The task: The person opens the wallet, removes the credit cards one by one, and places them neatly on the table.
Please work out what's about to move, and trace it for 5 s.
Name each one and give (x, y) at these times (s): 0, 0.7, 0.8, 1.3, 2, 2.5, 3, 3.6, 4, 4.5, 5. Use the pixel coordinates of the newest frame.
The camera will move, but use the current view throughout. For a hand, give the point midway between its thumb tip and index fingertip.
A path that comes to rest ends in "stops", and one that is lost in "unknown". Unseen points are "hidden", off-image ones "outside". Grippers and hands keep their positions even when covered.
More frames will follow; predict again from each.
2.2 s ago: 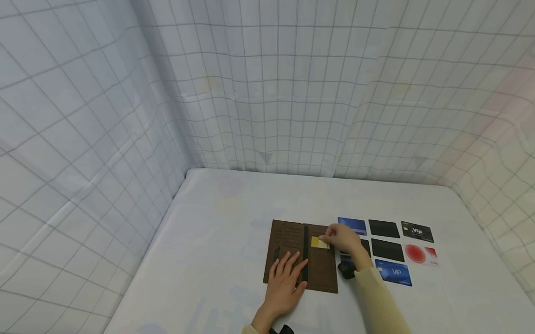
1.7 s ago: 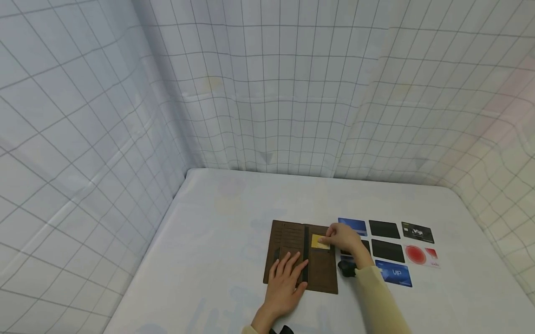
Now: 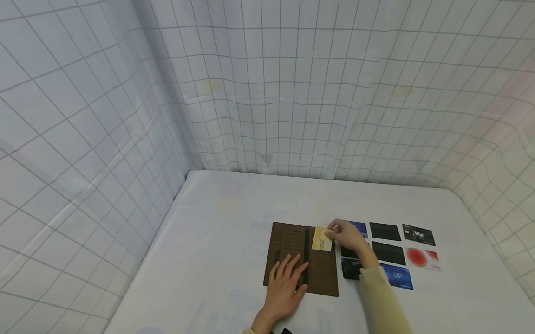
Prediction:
yellow card: (322, 240) (323, 239) (323, 238) (324, 238) (327, 237) (329, 234) (338, 230) (383, 249) (428, 271) (436, 286) (432, 286)
right hand: (318, 231) (321, 229) (322, 229) (324, 229) (329, 230) (333, 228) (345, 231) (390, 255) (435, 277) (442, 289) (437, 294)

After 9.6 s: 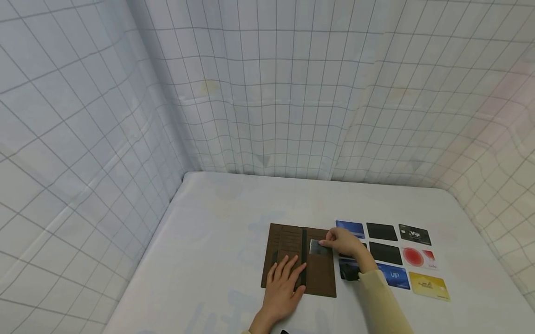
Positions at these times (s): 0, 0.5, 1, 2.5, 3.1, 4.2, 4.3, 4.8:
glossy black card: (318, 247) (318, 247) (319, 245) (321, 240) (329, 240) (357, 293) (357, 295) (359, 299)
right hand: (315, 243) (315, 242) (315, 239) (322, 233) (335, 239) (364, 295) (365, 299) (367, 306)

